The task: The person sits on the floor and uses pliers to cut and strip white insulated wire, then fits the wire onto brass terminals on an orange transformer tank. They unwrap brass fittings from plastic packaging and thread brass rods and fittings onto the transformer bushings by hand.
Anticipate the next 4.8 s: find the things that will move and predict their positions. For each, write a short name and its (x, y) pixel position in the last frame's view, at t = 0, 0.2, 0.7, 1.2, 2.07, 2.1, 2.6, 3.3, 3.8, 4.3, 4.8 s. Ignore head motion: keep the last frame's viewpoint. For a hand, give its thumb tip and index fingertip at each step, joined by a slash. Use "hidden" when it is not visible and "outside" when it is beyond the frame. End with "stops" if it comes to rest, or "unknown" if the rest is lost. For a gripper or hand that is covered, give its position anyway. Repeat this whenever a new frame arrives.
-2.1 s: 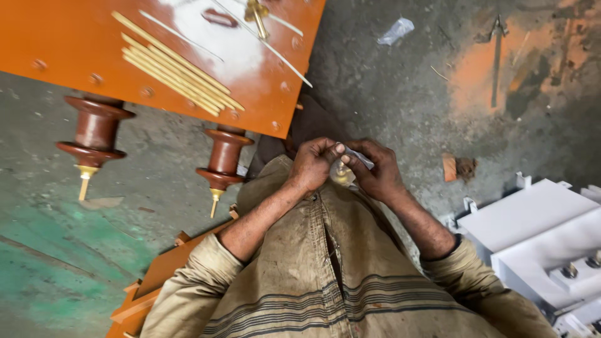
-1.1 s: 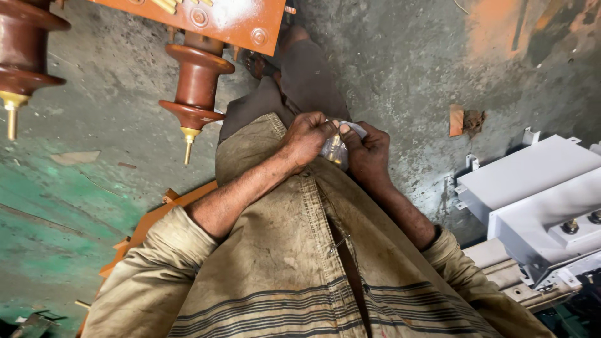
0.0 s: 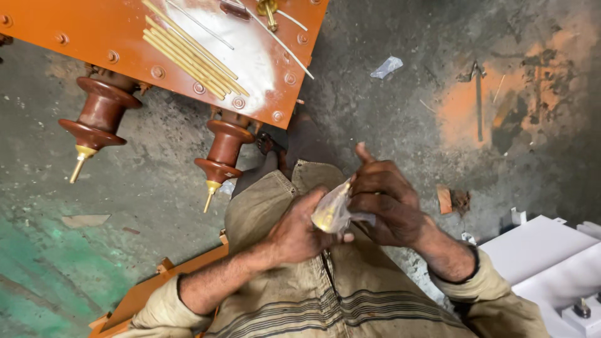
small clear plastic bag: (338, 210) (335, 227) (317, 234) (341, 241) (357, 233) (354, 228) (368, 240) (355, 233) (355, 234) (382, 142) (373, 112)
threaded brass rod: (338, 200) (329, 226) (312, 232) (298, 239) (285, 228) (284, 225) (295, 225) (291, 248) (80, 159) (253, 207) (268, 239)
brass bell-shaped cap: (325, 220) (329, 245) (316, 252) (304, 258) (312, 240) (307, 240) (316, 251) (308, 256) (291, 246) (276, 238) (271, 278)
left hand: (354, 240)/(341, 206) (322, 263)/(351, 225) (322, 259)/(342, 243) (300, 248)/(311, 241) (291, 220)/(285, 223) (290, 219)/(285, 221) (284, 213)/(294, 219) (227, 236)/(251, 246) outside (237, 191)/(241, 161) (277, 252)/(269, 220)
right hand: (345, 208)/(350, 201) (325, 223)/(334, 219) (299, 262)/(315, 244) (301, 272)/(303, 251) (358, 275)/(358, 244) (359, 275)/(354, 241) (343, 238)/(327, 247) (338, 255)/(329, 243) (363, 251)/(357, 245) (380, 145)/(383, 142) (371, 128)/(379, 115)

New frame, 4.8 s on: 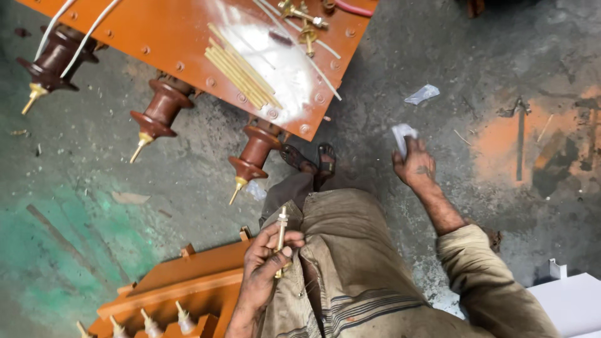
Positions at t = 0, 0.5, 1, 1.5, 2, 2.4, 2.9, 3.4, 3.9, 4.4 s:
small clear plastic bag: (404, 137) (382, 164) (363, 187) (363, 187) (363, 187) (363, 187) (363, 187) (363, 187) hidden hidden
threaded brass rod: (282, 237) (251, 205) (153, 214) (108, 179) (54, 126) (69, 112) (25, 76) (13, 29) (47, 33) (51, 26)
left hand: (287, 249)/(285, 221) (239, 215)/(235, 191) (145, 220)/(145, 215) (101, 185)/(104, 182) (42, 125)/(45, 123) (55, 113)/(61, 110) (11, 76)/(13, 72) (10, 41)/(10, 35) (34, 41)/(36, 35) (46, 42)/(46, 36)
right hand: (395, 153)/(404, 141) (261, 174)/(248, 183) (155, 195)/(158, 187) (116, 183)/(114, 162) (56, 105)/(57, 99) (76, 123)/(84, 99) (35, 56)/(42, 61) (20, 25)/(18, 16) (44, 3)/(41, 8) (42, 18)/(34, 8)

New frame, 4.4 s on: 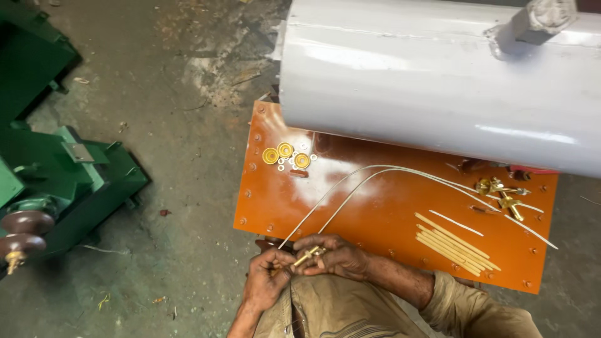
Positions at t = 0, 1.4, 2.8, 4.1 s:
threaded brass rod: (305, 257) (303, 262) hidden (282, 259)
brass bell-shaped cap: hidden hidden (285, 248) (338, 193)
left hand: (293, 267)/(294, 263) (294, 260)/(296, 258) (303, 248)/(302, 237) (262, 254)/(264, 252)
right hand: (317, 261)/(297, 249) (315, 246)/(301, 242) (298, 242)/(290, 241) (334, 192)/(332, 189)

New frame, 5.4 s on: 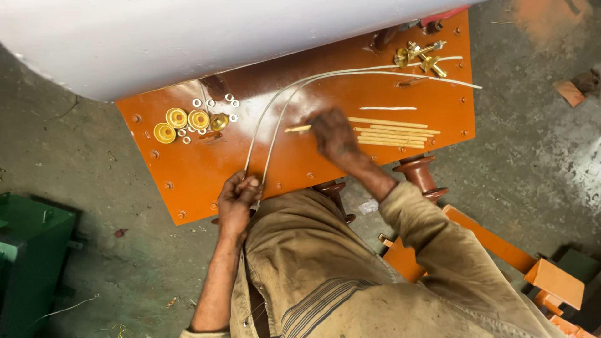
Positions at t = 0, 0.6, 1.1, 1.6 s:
threaded brass rod: (300, 129) (319, 84) stops
brass terminal rod with cap and nuts: (407, 55) (402, 58) (312, 123) (193, 220)
left hand: (254, 183)/(247, 174) (238, 197)/(237, 191) (240, 189)/(250, 178) (198, 234)/(209, 205)
right hand: (316, 129)/(308, 124) (394, 66)/(398, 41) (309, 136)/(309, 122) (224, 269)/(186, 249)

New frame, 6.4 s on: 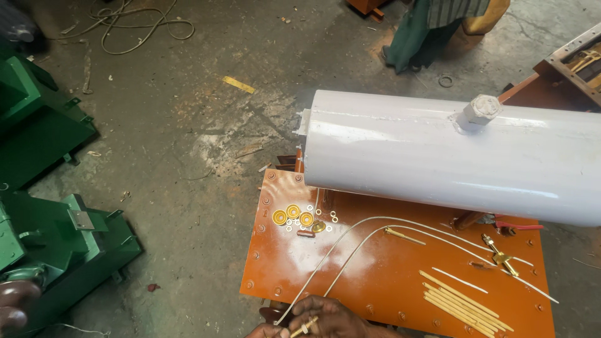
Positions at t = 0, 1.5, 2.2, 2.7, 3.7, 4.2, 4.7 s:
brass terminal rod with cap and nuts: (302, 329) (300, 336) (301, 337) (277, 322) (304, 310) (299, 324) (296, 316)
left hand: (285, 328)/(286, 333) (288, 332)/(290, 337) (290, 334)/outside (272, 307)/(265, 290) (281, 317)/(280, 314) (304, 326)/(296, 322) (299, 320)/(291, 320)
right hand: (315, 323)/(297, 311) (315, 314)/(299, 318) (314, 313)/(301, 318) (290, 317)/(284, 319) (316, 305)/(308, 299) (317, 304)/(305, 303) (317, 310)/(303, 296)

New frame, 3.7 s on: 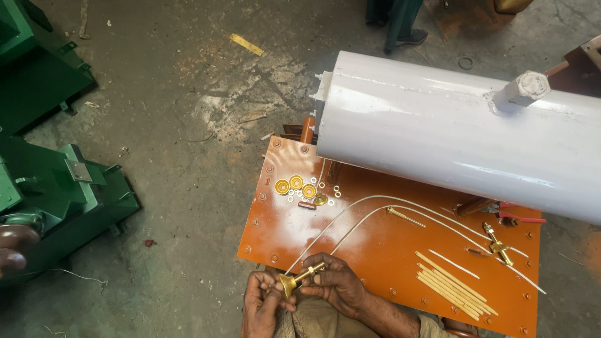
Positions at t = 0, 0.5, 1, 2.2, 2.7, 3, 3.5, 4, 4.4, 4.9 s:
brass terminal rod with cap and nuts: (300, 278) (295, 290) (292, 283) (294, 288) stops
left hand: (277, 283)/(276, 280) (299, 292)/(292, 289) (295, 287)/(288, 286) (283, 286)/(277, 294) (283, 285)/(276, 294) (284, 287)/(276, 296) (280, 289)/(273, 299) stops

